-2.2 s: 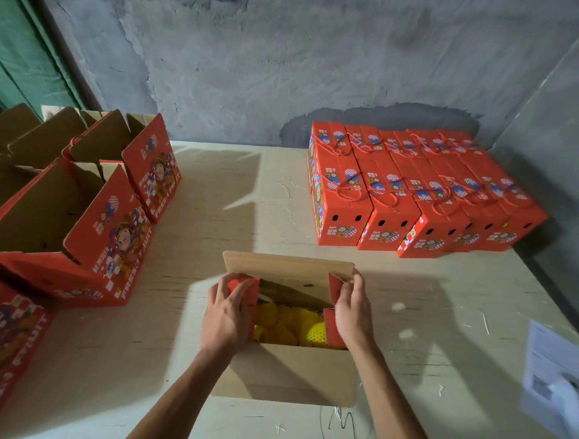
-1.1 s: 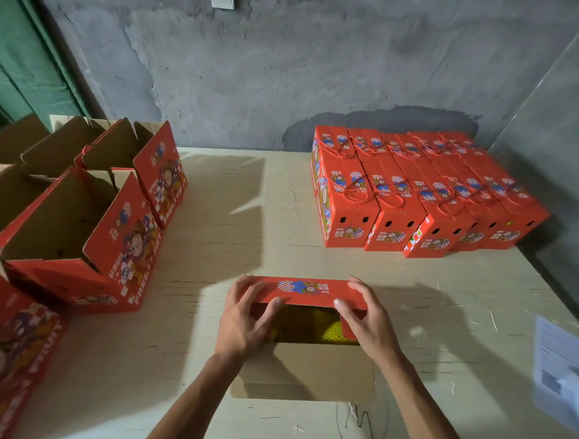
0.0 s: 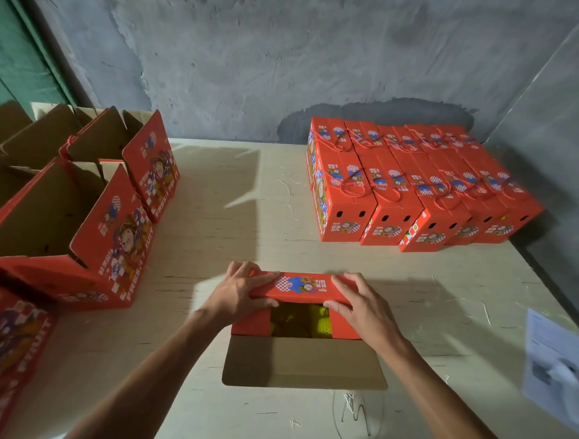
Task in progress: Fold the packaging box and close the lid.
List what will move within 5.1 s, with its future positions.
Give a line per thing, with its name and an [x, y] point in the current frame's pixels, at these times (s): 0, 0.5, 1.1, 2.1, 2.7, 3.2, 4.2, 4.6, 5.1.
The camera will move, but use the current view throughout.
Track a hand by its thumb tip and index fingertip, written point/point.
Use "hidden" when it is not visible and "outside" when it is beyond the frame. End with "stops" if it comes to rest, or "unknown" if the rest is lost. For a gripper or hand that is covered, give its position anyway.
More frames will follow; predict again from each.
red fruit gift box with rope handles: [302, 324] [301, 327] [301, 328] [275, 309] [278, 325] [280, 323] [258, 323] [267, 327] [280, 324]
left hand: [279, 302]/[278, 269] [273, 304]/[278, 272] [274, 296]/[284, 277] [243, 301]/[212, 291] [272, 322]/[249, 334] [309, 337]/[295, 321] [281, 326]/[283, 304] [245, 280]/[208, 260] [251, 299]/[219, 270]
right hand: [327, 305]/[336, 282] [340, 305]/[340, 277] [345, 303]/[341, 288] [333, 288]/[313, 290] [296, 281]/[289, 270] [300, 282]/[294, 279] [266, 307]/[276, 273] [266, 314]/[277, 273] [283, 308]/[286, 273]

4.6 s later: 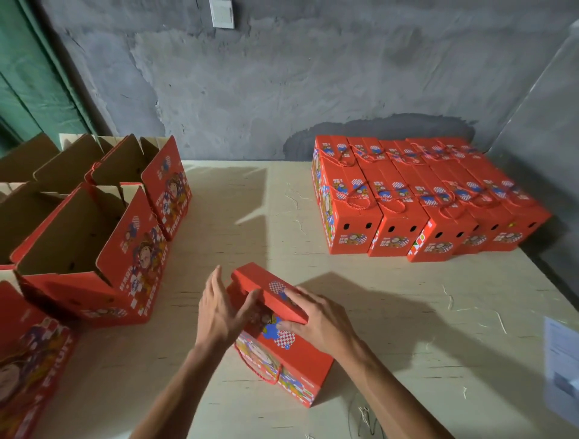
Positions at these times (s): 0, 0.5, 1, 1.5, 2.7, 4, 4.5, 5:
red fruit gift box with rope handles: [280, 337] [292, 334] stops
left hand: [258, 292]/[222, 273] [264, 310]/[233, 282] [270, 310]/[255, 283] [270, 314]/[266, 281] [269, 312]/[278, 282] [244, 311]/[252, 287] [245, 316]/[252, 302] [252, 312]/[252, 310]
right hand: [279, 323]/[288, 284] [295, 318]/[296, 284] [303, 310]/[313, 285] [304, 312]/[308, 281] [333, 313]/[331, 285] [343, 310]/[334, 289] [347, 316]/[344, 298] [338, 311]/[340, 299]

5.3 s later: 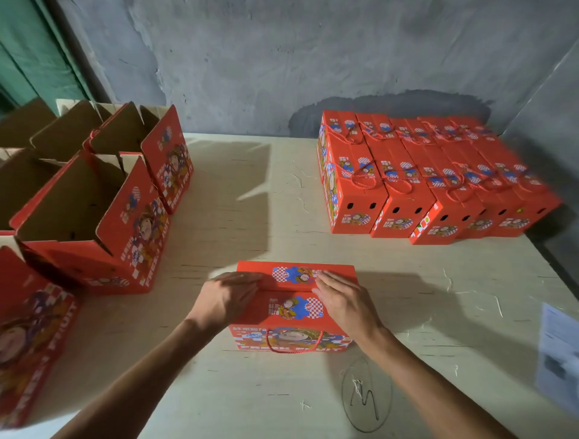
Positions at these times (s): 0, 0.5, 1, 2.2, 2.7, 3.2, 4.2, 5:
red fruit gift box with rope handles: [294, 306] [294, 307] [293, 305] [296, 304] [283, 307] [270, 320] [272, 329] [276, 233]
left hand: [254, 285]/[259, 284] [272, 296]/[275, 283] [289, 304]/[297, 286] [273, 314]/[238, 291] [252, 282]/[232, 288] [239, 271]/[229, 305] [246, 251]/[252, 255] [286, 226]/[264, 194]
right hand: [319, 293]/[321, 279] [324, 293]/[324, 275] [331, 308]/[345, 285] [324, 277]/[339, 262] [320, 287]/[340, 296] [293, 320]/[292, 326] [245, 268]/[247, 288] [268, 148]/[273, 169]

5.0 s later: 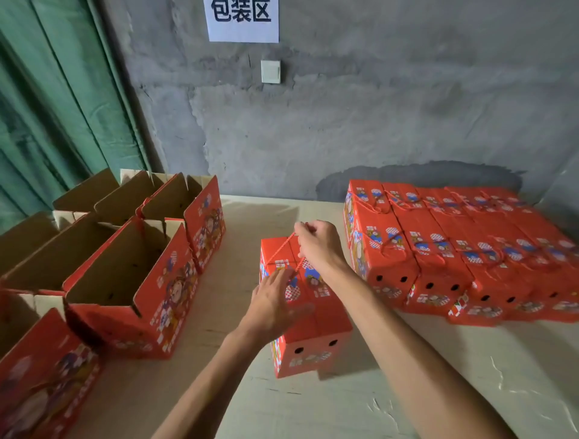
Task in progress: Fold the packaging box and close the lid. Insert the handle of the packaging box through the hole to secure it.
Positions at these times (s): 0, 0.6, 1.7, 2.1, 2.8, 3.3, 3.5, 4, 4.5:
red fruit gift box with rope handles: [303, 306] [328, 250] [335, 213] stops
red fruit gift box with rope handles: [136, 288] [136, 288] [136, 288] [136, 288] [136, 288] [136, 288] [136, 288] [143, 284] [207, 312]
left hand: [314, 304]/[294, 268] [337, 260]/[319, 218] [331, 207]/[329, 193] [340, 198]/[336, 190] [285, 235]/[277, 231] [177, 283]/[172, 271] [161, 277]/[149, 263] [168, 279]/[165, 279] [216, 310]/[213, 320]
right hand: [300, 227]/[304, 246] [329, 187]/[327, 198] [342, 174]/[340, 177] [343, 184]/[342, 181] [286, 229]/[290, 224] [183, 271]/[190, 269] [162, 277]/[168, 273] [190, 270]/[186, 275] [241, 274]/[242, 270]

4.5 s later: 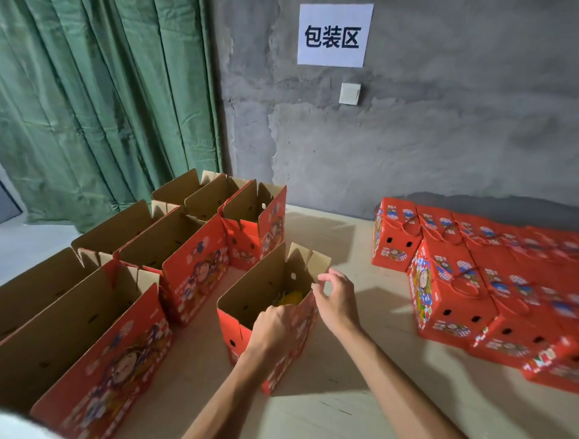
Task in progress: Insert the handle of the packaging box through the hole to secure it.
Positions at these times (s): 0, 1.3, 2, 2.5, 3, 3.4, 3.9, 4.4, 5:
red fruit gift box with rope handles: [273, 315] [363, 353] [357, 355] [352, 361] [355, 360] [355, 361] [355, 368] stops
left hand: [294, 315]/[291, 325] [324, 318]/[336, 318] [333, 340]/[337, 329] [334, 357]/[334, 345] [325, 340]/[332, 340] [322, 319]/[323, 325] [347, 313]/[332, 316] [346, 339]/[333, 321] [349, 351]/[338, 322]
right hand: [317, 285]/[317, 281] [433, 336]/[424, 339] [438, 366]/[431, 350] [432, 383]/[431, 354] [430, 368]/[437, 373] [425, 353]/[440, 332] [428, 328]/[431, 338] [417, 352]/[423, 340] [407, 367]/[416, 335]

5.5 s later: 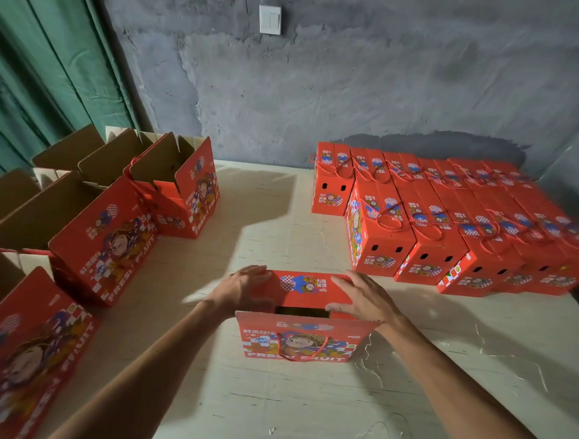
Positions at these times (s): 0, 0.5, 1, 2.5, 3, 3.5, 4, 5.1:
red fruit gift box with rope handles: [301, 315] [301, 315] [300, 317] [301, 320] [281, 330] [275, 331] stops
left hand: [275, 303]/[268, 271] [276, 293]/[283, 268] [275, 299]/[276, 266] [272, 301]/[256, 278] [267, 324]/[237, 320] [263, 332]/[237, 329] [262, 333]/[237, 331] [268, 310]/[242, 309]
right hand: [328, 307]/[336, 275] [328, 302]/[327, 274] [327, 300]/[319, 275] [365, 285]/[350, 288] [312, 286]/[315, 271] [311, 292]/[306, 290] [268, 353]/[278, 350] [277, 349]/[274, 337]

